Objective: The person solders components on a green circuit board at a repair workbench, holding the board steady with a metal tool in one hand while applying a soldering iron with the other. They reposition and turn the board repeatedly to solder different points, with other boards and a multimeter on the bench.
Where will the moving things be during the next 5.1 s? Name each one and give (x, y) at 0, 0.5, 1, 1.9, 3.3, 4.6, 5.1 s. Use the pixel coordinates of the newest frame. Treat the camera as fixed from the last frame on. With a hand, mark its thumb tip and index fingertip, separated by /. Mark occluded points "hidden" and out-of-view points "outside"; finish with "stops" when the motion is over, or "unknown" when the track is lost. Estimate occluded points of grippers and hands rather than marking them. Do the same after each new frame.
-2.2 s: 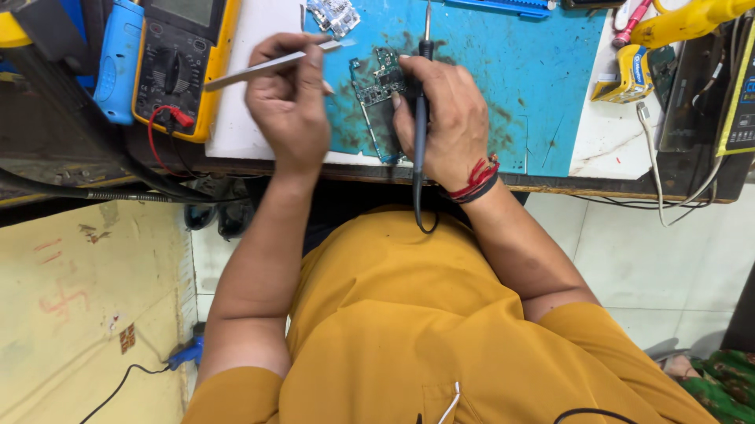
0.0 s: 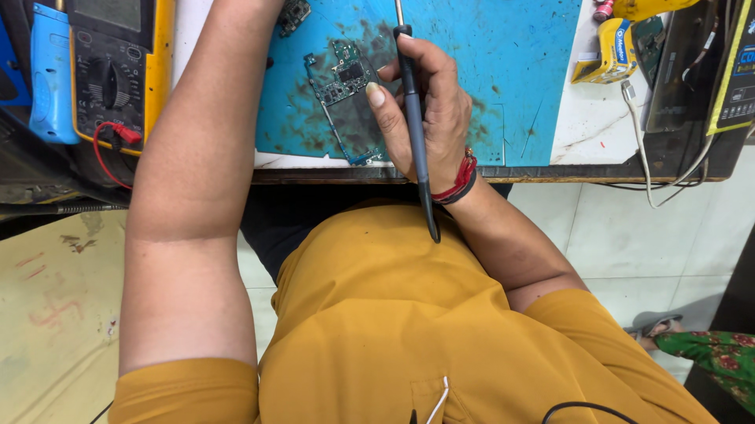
soldering iron: (414, 112) (409, 112) (421, 114) (428, 134) (414, 132) (526, 51) hidden
metal tweezers: hidden hidden (188, 16) (304, 115) (265, 100) (310, 85) (318, 73)
right hand: (375, 87)/(408, 46) (368, 90)/(400, 40) (387, 87)/(419, 45) (382, 140)/(411, 83) (368, 154)/(389, 86) (475, 25)/outside unknown

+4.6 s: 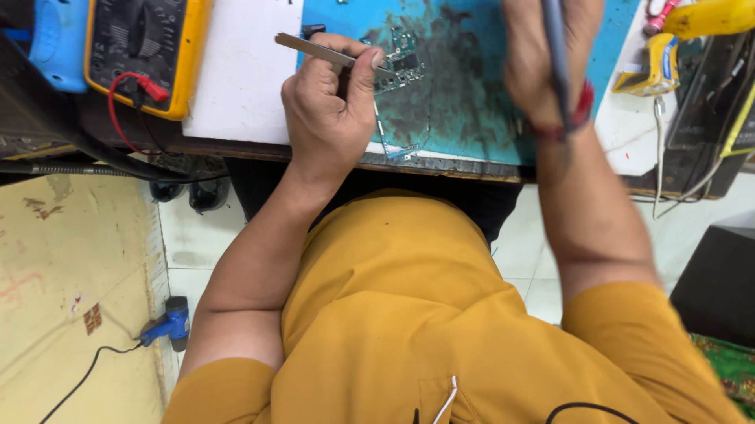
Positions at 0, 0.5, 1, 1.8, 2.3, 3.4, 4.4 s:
green circuit board: (400, 66) (400, 66) (400, 66) (400, 66) (400, 66) (400, 66) (370, 83)
soldering iron: (556, 47) hidden hidden (483, 170) (481, 177) (430, 164) (456, 189)
metal tweezers: (333, 55) (341, 43) (316, 55) (322, 120) (337, 132) (278, 89) (259, 92)
left hand: (377, 49)/(368, 59) (384, 42)/(375, 51) (364, 51)/(356, 52) (374, 106)/(365, 99) (383, 112)/(368, 111) (324, 81)/(318, 79) (284, 81)/(279, 73)

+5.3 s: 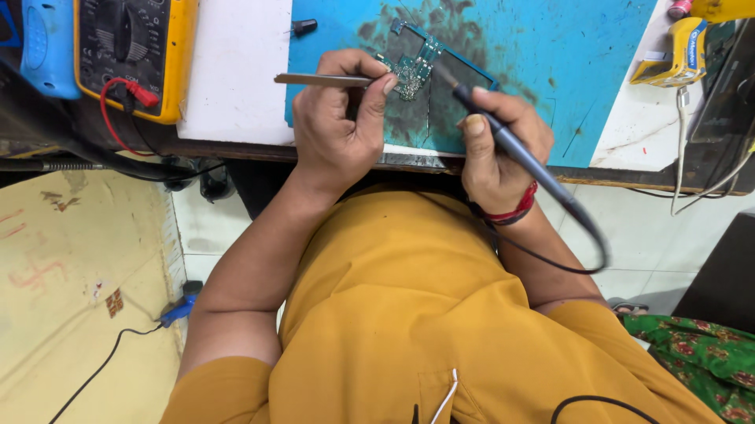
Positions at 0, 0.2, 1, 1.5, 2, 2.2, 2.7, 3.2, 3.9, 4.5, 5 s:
soldering iron: (513, 144) (507, 152) (500, 158) (499, 160) (500, 163) (497, 164) (489, 171) (486, 158) (490, 158) (550, 154) (523, 140)
metal tweezers: (334, 80) (344, 83) (349, 87) (346, 88) (346, 89) (345, 90) (322, 90) (325, 81) (341, 80) (332, 62) (303, 59)
left hand: (393, 76)/(378, 70) (398, 77)/(382, 75) (401, 82)/(385, 81) (400, 81)/(385, 80) (398, 82)/(384, 81) (398, 81)/(383, 81) (379, 81)/(364, 79) (379, 73)/(364, 72) (392, 73)/(377, 72) (378, 60)/(368, 56) (361, 57)/(345, 51)
right hand: (472, 114)/(481, 96) (467, 118)/(468, 112) (460, 124)/(464, 121) (459, 125)/(464, 122) (459, 126)/(465, 124) (457, 126)/(464, 126) (445, 130)/(447, 123) (444, 120)/(450, 115) (449, 120)/(455, 117) (547, 119)/(550, 99) unknown

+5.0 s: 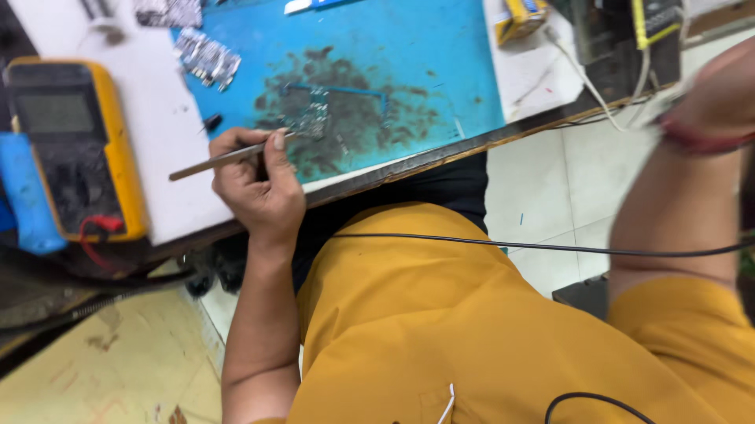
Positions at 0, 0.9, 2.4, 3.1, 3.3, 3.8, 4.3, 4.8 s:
soldering iron: (437, 140) (385, 139) (412, 166) (409, 169) stops
metal tweezers: (230, 155) (250, 166) (265, 163) stops
left hand: (277, 134)/(262, 134) (293, 140)/(277, 141) (303, 138)/(288, 143) stops

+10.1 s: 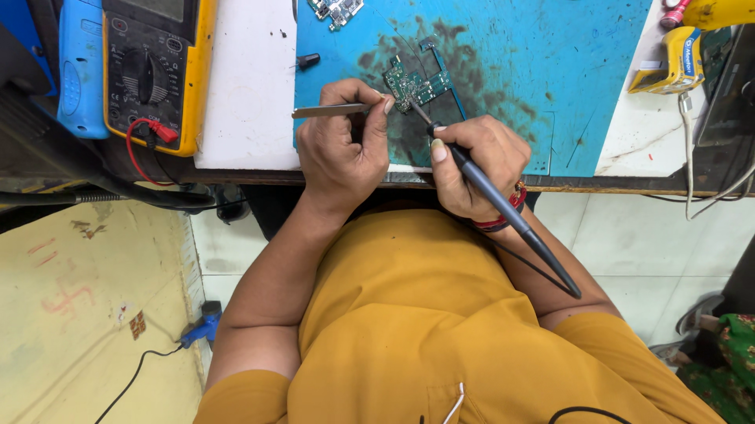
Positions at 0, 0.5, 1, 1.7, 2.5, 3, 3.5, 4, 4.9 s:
soldering iron: (475, 174) (477, 166) (480, 170) (484, 178) (484, 176) (483, 177) (487, 177) (458, 136) (490, 168)
metal tweezers: (340, 110) (340, 91) (340, 94) (349, 105) (352, 109) (353, 108) (351, 106) (349, 98) (351, 109)
left hand: (389, 98)/(372, 98) (384, 85)/(369, 83) (387, 88)/(371, 87) (395, 95)/(379, 100) (397, 99)/(382, 104) (396, 99)/(381, 104) (397, 96)/(380, 101) (393, 87)/(376, 90) (395, 97)/(381, 99)
right hand: (439, 139)/(445, 134) (434, 126)/(437, 122) (436, 129)/(441, 125) (443, 137)/(448, 132) (444, 138)/(452, 133) (445, 138)/(451, 132) (448, 135)/(453, 128) (431, 119)/(451, 79) (451, 131)/(456, 129)

